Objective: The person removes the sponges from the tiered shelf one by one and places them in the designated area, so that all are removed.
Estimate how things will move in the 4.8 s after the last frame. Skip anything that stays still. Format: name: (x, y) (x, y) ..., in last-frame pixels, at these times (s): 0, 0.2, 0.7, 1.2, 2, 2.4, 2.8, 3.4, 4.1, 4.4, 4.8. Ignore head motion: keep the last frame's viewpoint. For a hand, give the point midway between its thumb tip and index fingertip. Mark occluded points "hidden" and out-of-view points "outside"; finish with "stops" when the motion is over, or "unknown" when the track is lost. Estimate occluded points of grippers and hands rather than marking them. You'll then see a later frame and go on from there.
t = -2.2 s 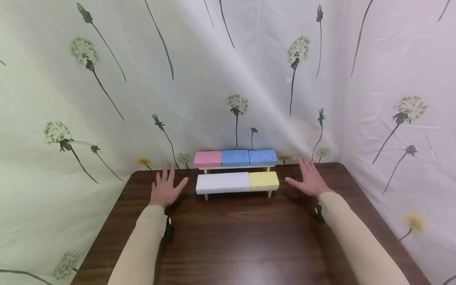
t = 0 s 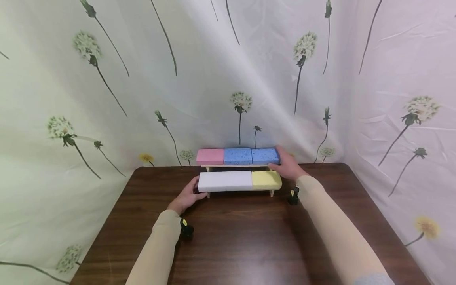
blue sponge: (265, 156) (265, 156) (268, 156) (277, 157) (289, 161) (293, 164) (295, 169) (296, 178) (295, 185) (294, 187) (294, 188)
right hand: (262, 154) (262, 155) (265, 155) (275, 157) (287, 160) (291, 164) (293, 169) (294, 176) (293, 182) stops

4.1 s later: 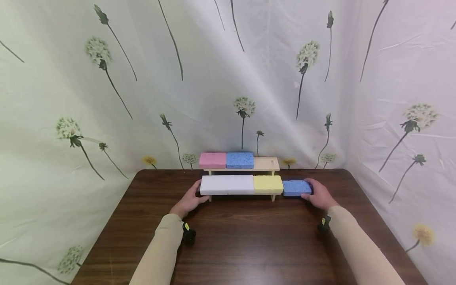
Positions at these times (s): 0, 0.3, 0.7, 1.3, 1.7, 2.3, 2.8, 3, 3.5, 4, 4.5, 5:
right hand: (294, 186) (294, 188) (293, 190) (293, 189) (293, 188) (288, 175) (264, 165) (258, 165) (248, 163) (244, 161) unknown

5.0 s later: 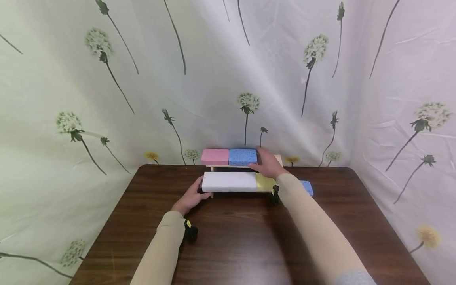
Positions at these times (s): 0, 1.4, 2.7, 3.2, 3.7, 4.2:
blue sponge: (243, 157) (247, 158) (261, 161) (270, 163) (277, 164) (282, 165)
right hand: (244, 155) (246, 157) (261, 160) (270, 162) (276, 164) (282, 166)

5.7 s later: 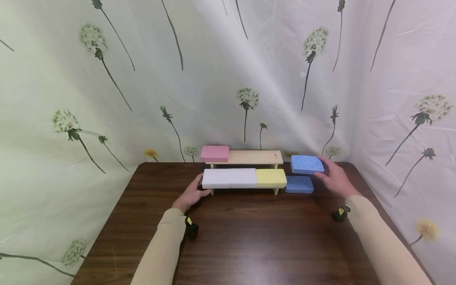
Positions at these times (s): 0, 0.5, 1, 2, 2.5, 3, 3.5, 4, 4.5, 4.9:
blue sponge: (307, 165) (317, 171) (324, 175) (328, 185) (329, 186) (328, 185) stops
right hand: (307, 164) (316, 170) (323, 174) (328, 184) (328, 185) (327, 185) (326, 185) (326, 185) (316, 180) (301, 170)

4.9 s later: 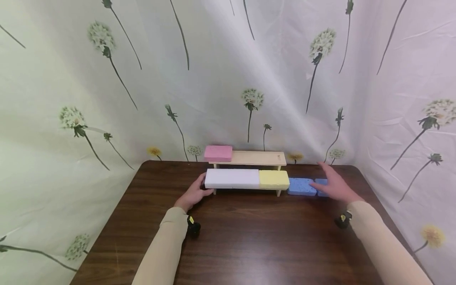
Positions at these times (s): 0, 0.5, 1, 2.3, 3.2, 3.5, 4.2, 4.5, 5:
pink sponge: (218, 153) (218, 153) (218, 153) (218, 153) (218, 153) (218, 153) (222, 154) (225, 154) (232, 156)
right hand: (305, 172) (280, 163) (260, 160) (225, 154) (216, 156) (217, 156) (221, 154) (224, 154) (232, 157)

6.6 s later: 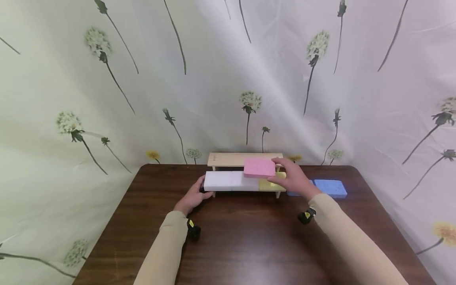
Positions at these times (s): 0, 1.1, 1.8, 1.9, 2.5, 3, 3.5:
pink sponge: (259, 168) (280, 179) (287, 186) (288, 187) (295, 199) (301, 204) (306, 207)
right hand: (260, 169) (280, 181) (287, 187) (287, 188) (295, 197) (300, 202) (305, 206)

